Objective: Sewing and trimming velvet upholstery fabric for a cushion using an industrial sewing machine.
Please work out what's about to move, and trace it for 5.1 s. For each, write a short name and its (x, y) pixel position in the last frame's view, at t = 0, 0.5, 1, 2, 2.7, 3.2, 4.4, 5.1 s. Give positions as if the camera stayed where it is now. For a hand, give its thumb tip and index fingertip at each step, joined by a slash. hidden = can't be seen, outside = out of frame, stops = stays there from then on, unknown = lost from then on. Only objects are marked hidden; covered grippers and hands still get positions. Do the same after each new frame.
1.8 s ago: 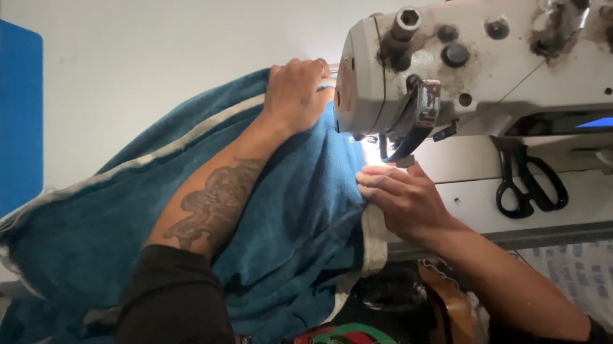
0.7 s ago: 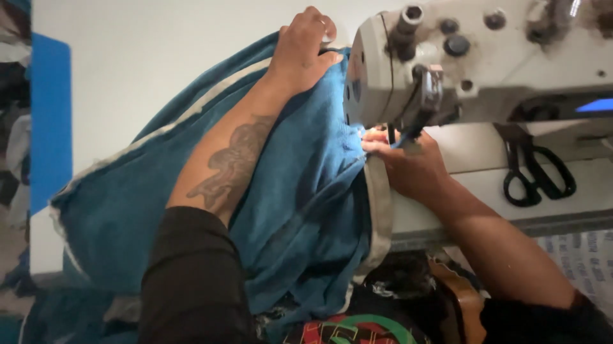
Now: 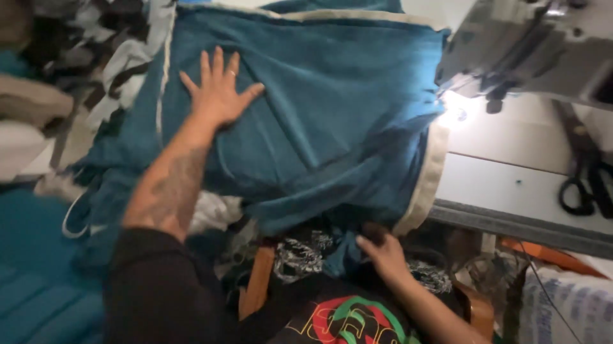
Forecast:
teal velvet cushion cover with cream trim: (292, 115) (287, 85) (289, 103) (304, 147) (305, 158) (291, 140) (297, 131) (298, 119)
left hand: (261, 90)/(233, 54) (262, 96)/(250, 77) (261, 185)/(236, 169) (292, 266)/(289, 243) (329, 179)/(318, 168) (386, 194)/(390, 184) (431, 202)/(429, 192) (418, 217)/(430, 190)
right hand: (360, 240)/(365, 228) (377, 242)/(384, 230) (376, 244)/(382, 239) (348, 254)/(336, 238) (374, 318)/(363, 307) (405, 239)/(401, 236) (404, 239)/(395, 241) (410, 236)/(396, 237)

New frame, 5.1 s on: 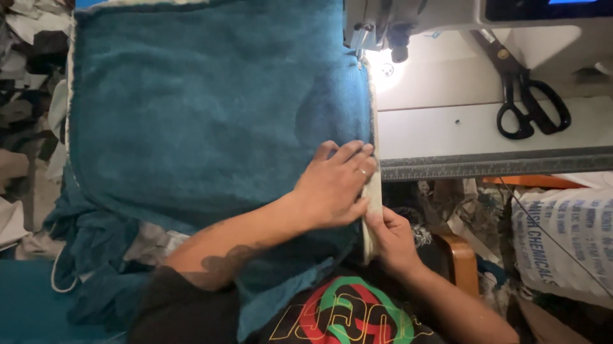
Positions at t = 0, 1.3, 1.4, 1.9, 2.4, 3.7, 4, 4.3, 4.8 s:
teal velvet cushion cover with cream trim: (220, 119) (197, 119) (197, 115) (187, 103) (193, 105) (209, 87) (191, 86) (198, 103) (216, 132)
left hand: (365, 196)/(371, 166) (348, 53)/(365, 14) (345, 63)/(368, 29) (337, 57)/(326, 23) (337, 24)/(336, 3) outside outside (186, 154)/(139, 129) (197, 95)/(172, 55)
right hand: (371, 212)/(359, 215) (377, 163)/(366, 160) (376, 163)/(365, 160) (368, 159)/(361, 155) (375, 145)/(367, 137) (382, 101)/(383, 101) (379, 81)/(368, 72) (374, 208)/(381, 188) (348, 257)/(345, 246)

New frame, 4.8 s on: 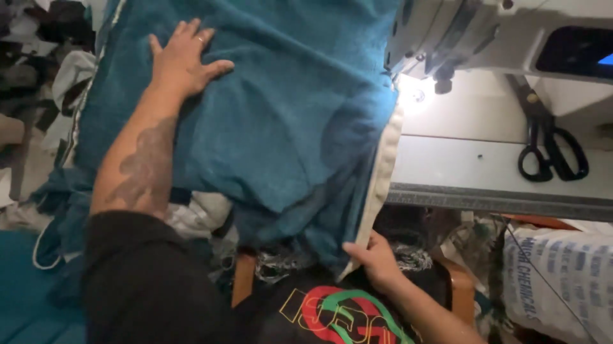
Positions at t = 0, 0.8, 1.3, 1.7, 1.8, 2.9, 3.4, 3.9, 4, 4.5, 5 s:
teal velvet cushion cover with cream trim: (244, 105) (246, 83) (255, 74) (250, 59) (248, 53) (253, 70) (254, 70) (257, 79) (260, 77) (263, 70) (265, 59)
left hand: (232, 67)/(214, 26) (342, 183)/(344, 146) (361, 155)/(355, 148) (364, 183)/(381, 133) (364, 176)/(379, 139) (360, 132)/(364, 122) (374, 163)/(375, 156) (372, 181)/(386, 165) (372, 177)/(384, 164) (350, 146)/(360, 137) (380, 168)/(394, 155)
right hand: (350, 245)/(347, 235) (382, 202)/(382, 190) (375, 206)/(366, 207) (373, 210)/(365, 214) (374, 212)/(364, 218) (372, 201)/(362, 204) (368, 199)/(358, 203) (381, 210)/(368, 209) (393, 209)/(377, 211) (348, 183)/(364, 148) (402, 151)/(397, 137)

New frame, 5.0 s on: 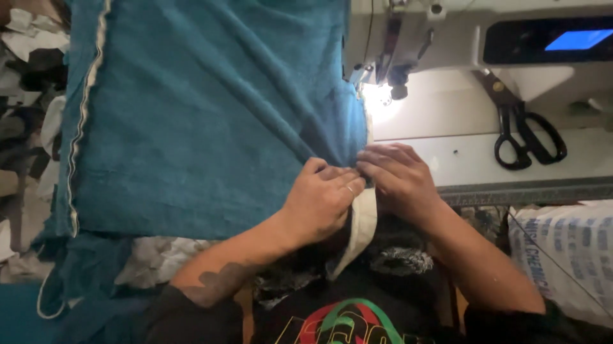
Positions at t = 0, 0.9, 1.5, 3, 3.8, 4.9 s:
teal velvet cushion cover with cream trim: (216, 110) (198, 91) (190, 85) (190, 72) (187, 86) (234, 149)
left hand: (351, 196)/(362, 181) (289, 60)/(285, 28) (333, 72)/(345, 40) (330, 16)/outside (306, 16)/outside (284, 260)/(267, 245)
right hand: (371, 173)/(362, 162) (369, 172)/(360, 169) (362, 170)/(356, 167) (376, 119)/(363, 117) (374, 121)/(359, 103) (364, 254)/(367, 239)

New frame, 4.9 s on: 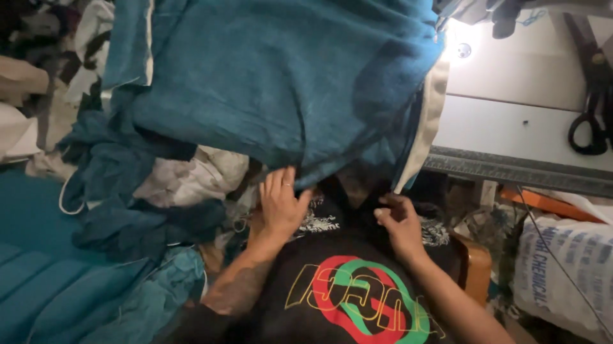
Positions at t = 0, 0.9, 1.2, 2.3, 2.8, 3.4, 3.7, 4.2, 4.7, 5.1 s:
teal velvet cushion cover with cream trim: (283, 62) (299, 85) (294, 72) (293, 52) (293, 51) (290, 51) (297, 42) (295, 41) (296, 31) (287, 35)
left hand: (306, 189)/(292, 170) (373, 285)/(366, 275) (377, 213)/(400, 181) (325, 138)/(338, 120) (325, 141)/(337, 123) (399, 201)/(409, 187) (373, 189)/(397, 180) (401, 148)/(415, 125) (411, 148)/(413, 134) (408, 153)/(412, 140)
right hand: (381, 209)/(387, 196) (373, 229)/(366, 219) (379, 228)/(371, 227) (418, 186)/(396, 180) (424, 175)/(407, 179) (384, 197)/(386, 194) (394, 185)/(386, 177) (398, 188)/(387, 185) (402, 191)/(390, 182) (402, 194)/(389, 188)

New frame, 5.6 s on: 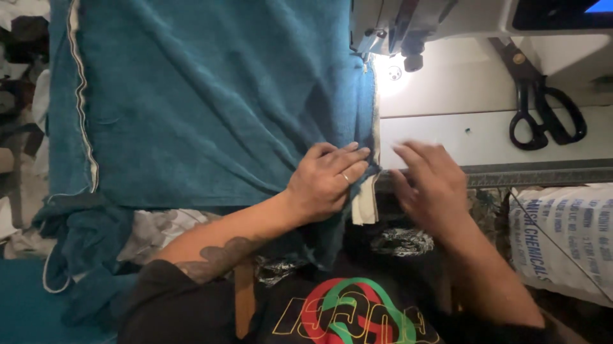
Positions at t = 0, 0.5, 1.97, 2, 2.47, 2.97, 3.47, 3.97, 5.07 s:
teal velvet cushion cover with cream trim: (211, 86) (197, 86) (182, 29) (183, 28) (182, 34) (192, 62) (209, 68) (213, 63) (207, 67)
left hand: (353, 180)/(365, 164) (341, 127)/(347, 120) outside outside outside outside (348, 183)/(347, 124) (356, 136)/(349, 122) (366, 182)/(364, 162)
right hand: (396, 166)/(400, 148) (377, 166)/(369, 153) (389, 102)/(373, 94) (390, 96)/(374, 92) (385, 84)/(368, 85) (380, 96)/(377, 81) (365, 164)/(372, 131) (372, 161)/(374, 146) (381, 164)/(379, 144)

